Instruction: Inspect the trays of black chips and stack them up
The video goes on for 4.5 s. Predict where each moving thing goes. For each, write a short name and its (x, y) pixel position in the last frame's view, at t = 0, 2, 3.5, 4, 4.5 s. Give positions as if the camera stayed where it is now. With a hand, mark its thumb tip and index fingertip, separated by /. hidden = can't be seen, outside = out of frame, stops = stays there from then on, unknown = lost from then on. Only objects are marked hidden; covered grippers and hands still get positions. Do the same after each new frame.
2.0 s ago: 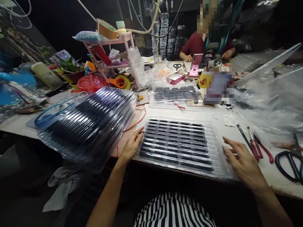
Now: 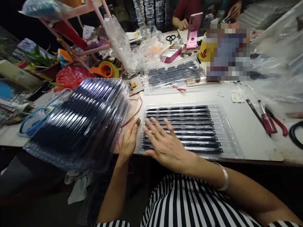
clear tray of black chips: (188, 131) (185, 112) (219, 156) (226, 158) outside
left hand: (138, 125)/(139, 118) (129, 118)/(133, 109) unknown
right hand: (149, 149)/(147, 127) (266, 107)/(247, 110) (275, 182)/(293, 167) (296, 192)/(282, 183) outside

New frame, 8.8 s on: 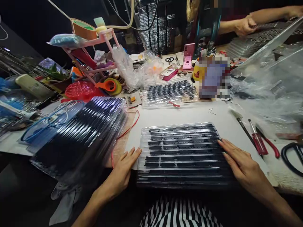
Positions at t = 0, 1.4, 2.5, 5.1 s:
clear tray of black chips: (182, 156) (182, 147) (191, 146) (182, 151)
clear ribbed plastic tray lid: (182, 154) (103, 109) (111, 125) (111, 125)
left hand: (129, 166)/(141, 149) (95, 143)/(64, 129) (162, 147)/(153, 129) unknown
right hand: (226, 156)/(218, 141) (223, 146)/(220, 135) (244, 144)/(235, 135) (245, 144)/(235, 135)

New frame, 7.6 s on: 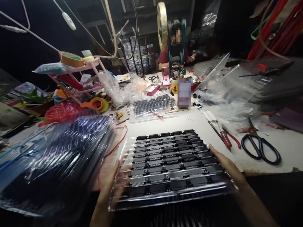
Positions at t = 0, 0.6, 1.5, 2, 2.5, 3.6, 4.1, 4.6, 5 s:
clear tray of black chips: (169, 166) (165, 164) (163, 163) (165, 164) (166, 163) (161, 160) (161, 160) (164, 156) (162, 155)
right hand: (208, 147)/(202, 147) (200, 142)/(186, 142) (200, 143)/(191, 138) (196, 146)/(193, 140) unknown

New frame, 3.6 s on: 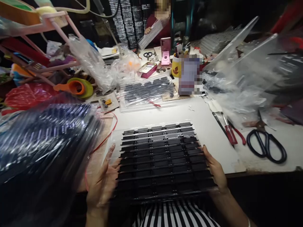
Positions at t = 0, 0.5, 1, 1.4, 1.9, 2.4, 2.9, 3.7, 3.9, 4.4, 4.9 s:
clear tray of black chips: (157, 161) (157, 161) (160, 156) (158, 155) (158, 155) (162, 154) (161, 154) (159, 151) stops
left hand: (109, 160)/(113, 145) (111, 158)/(114, 144) (107, 159)/(114, 145) (110, 160)/(112, 146) (111, 158)/(116, 146) (112, 160)/(115, 146) (110, 160)/(115, 147) (102, 163)/(115, 146) (112, 163)/(114, 147) (116, 171)/(112, 146) (115, 169)/(113, 146)
right hand: (201, 146)/(194, 142) (200, 143)/(192, 137) (201, 145)/(192, 136) (199, 147)/(191, 145) (199, 146)/(193, 144) (204, 147)/(196, 143) (202, 152)/(200, 143) (198, 146)/(194, 139) (199, 147)/(192, 141) (197, 147)/(193, 144) (198, 146)/(195, 142)

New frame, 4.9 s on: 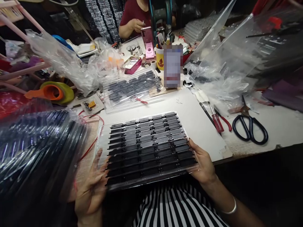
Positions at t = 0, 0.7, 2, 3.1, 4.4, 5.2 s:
clear tray of black chips: (146, 149) (149, 148) (148, 148) (140, 143) (142, 141) (142, 143)
left hand: (103, 175)/(99, 152) (103, 176)/(99, 151) (101, 175)/(99, 152) (81, 173)/(88, 154) (97, 171)/(99, 153) (94, 168)/(99, 153)
right hand: (185, 140)/(181, 136) (186, 143)/(183, 137) (190, 144)/(185, 137) (185, 140)/(180, 135) (186, 140)/(178, 135) (189, 142)/(181, 136)

